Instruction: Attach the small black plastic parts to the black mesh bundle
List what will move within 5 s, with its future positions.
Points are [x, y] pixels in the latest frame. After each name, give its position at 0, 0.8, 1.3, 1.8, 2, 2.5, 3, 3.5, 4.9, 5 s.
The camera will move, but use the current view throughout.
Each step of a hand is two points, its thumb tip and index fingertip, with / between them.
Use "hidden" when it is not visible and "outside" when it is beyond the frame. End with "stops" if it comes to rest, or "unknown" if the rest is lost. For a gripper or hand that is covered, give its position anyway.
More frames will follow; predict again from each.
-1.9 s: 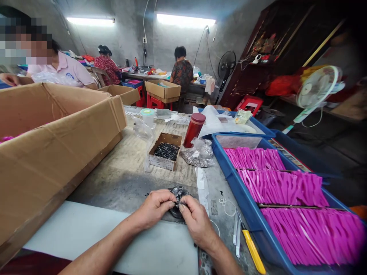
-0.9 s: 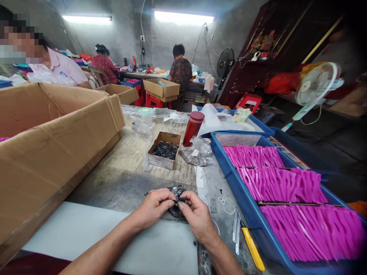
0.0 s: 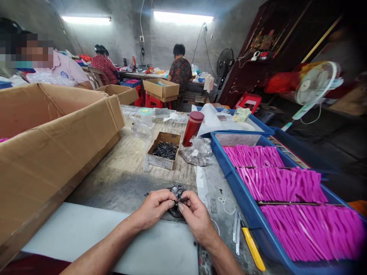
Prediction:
left hand: [174, 202]/[176, 209] [174, 202]/[176, 209] [175, 203]/[176, 211] [175, 204]/[176, 210] [174, 204]/[176, 211] [174, 201]/[175, 207] [175, 202]/[175, 209] [176, 202]/[176, 209] [148, 182]/[153, 183] [144, 189]/[150, 190]
right hand: [180, 205]/[179, 203] [180, 205]/[180, 204] [180, 205]/[182, 204] [178, 205]/[180, 202] [178, 205]/[179, 201] [180, 200]/[182, 195] [177, 203]/[182, 196] [178, 201]/[181, 195] [182, 202]/[181, 200] [182, 203]/[181, 201]

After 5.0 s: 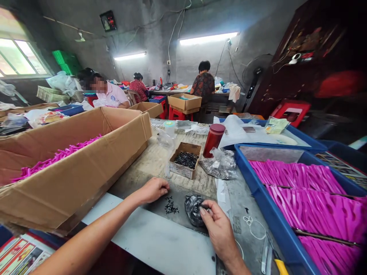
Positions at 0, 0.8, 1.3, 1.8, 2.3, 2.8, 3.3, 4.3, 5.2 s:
left hand: [166, 191]/[170, 193] [166, 191]/[167, 194] [177, 194]/[174, 193] [180, 202]/[182, 203] [181, 205]/[184, 205] [185, 208]/[187, 205] [193, 206]/[193, 206] [194, 204]/[193, 210] [194, 204]/[192, 210]
right hand: [199, 208]/[199, 207] [203, 207]/[201, 206] [198, 211]/[195, 213] [199, 211]/[195, 213] [201, 211]/[196, 215] [202, 211]/[194, 208] [202, 211]/[195, 204] [198, 210]/[195, 205] [198, 211]/[195, 207]

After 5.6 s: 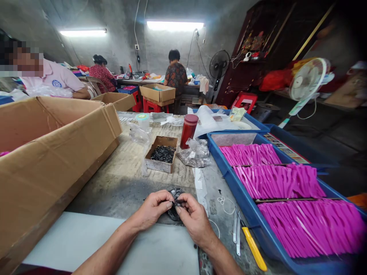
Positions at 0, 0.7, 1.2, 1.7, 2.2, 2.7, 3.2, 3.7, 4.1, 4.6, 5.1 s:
right hand: [178, 208]/[175, 204] [179, 209]/[175, 205] [178, 209]/[175, 205] [178, 209]/[175, 205] [178, 210]/[174, 205] [178, 210]/[175, 205] [177, 210]/[175, 203] [177, 207]/[175, 204] [177, 206]/[176, 211] stops

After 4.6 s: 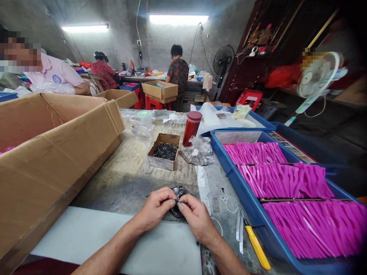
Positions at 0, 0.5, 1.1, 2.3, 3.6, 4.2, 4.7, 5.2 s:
left hand: [175, 201]/[176, 207] [175, 198]/[175, 204] [160, 150]/[162, 148] [151, 196]/[152, 199] [168, 198]/[172, 201] [174, 202]/[177, 207] stops
right hand: [179, 204]/[179, 209] [179, 203]/[177, 207] [180, 205]/[177, 209] [182, 202]/[179, 205] [183, 204]/[180, 207] [182, 206]/[177, 208] [181, 205]/[177, 203] [182, 203]/[180, 200]

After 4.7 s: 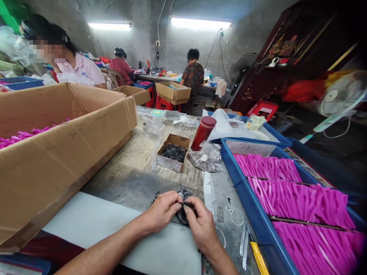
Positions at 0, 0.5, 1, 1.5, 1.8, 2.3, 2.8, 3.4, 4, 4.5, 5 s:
left hand: [180, 204]/[181, 210] [180, 203]/[182, 209] [180, 205]/[182, 209] [180, 205]/[182, 211] [180, 205]/[182, 211] [180, 206]/[182, 211] [180, 206]/[181, 213] [177, 197]/[178, 201] [165, 155]/[169, 154] [157, 193]/[159, 193] [156, 193]/[160, 195]
right hand: [187, 207]/[183, 205] [187, 205]/[186, 202] [188, 204]/[187, 201] [188, 205]/[187, 202] [188, 205]/[186, 201] [187, 206]/[184, 201] [187, 207]/[184, 202] [189, 206]/[187, 198] [192, 204]/[189, 199] [191, 205]/[188, 200] [196, 202]/[192, 199]

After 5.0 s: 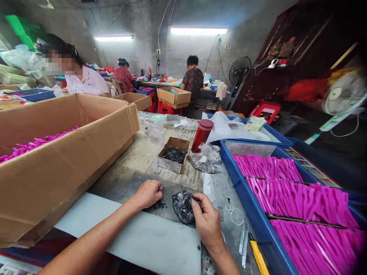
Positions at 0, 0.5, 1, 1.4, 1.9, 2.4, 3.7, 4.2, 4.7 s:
left hand: [157, 194]/[161, 196] [163, 187]/[170, 186] [175, 187]/[176, 188] [174, 191]/[176, 192] [177, 196]/[179, 196] [181, 199]/[181, 199] [183, 200]/[184, 205] [186, 201]/[183, 203] [187, 202]/[183, 203]
right hand: [194, 201]/[191, 198] [194, 200]/[191, 199] [189, 206]/[185, 208] [188, 211]/[185, 213] [189, 208]/[185, 211] [191, 207]/[187, 209] [185, 204]/[183, 204] [189, 201]/[190, 201] [190, 199]/[189, 202]

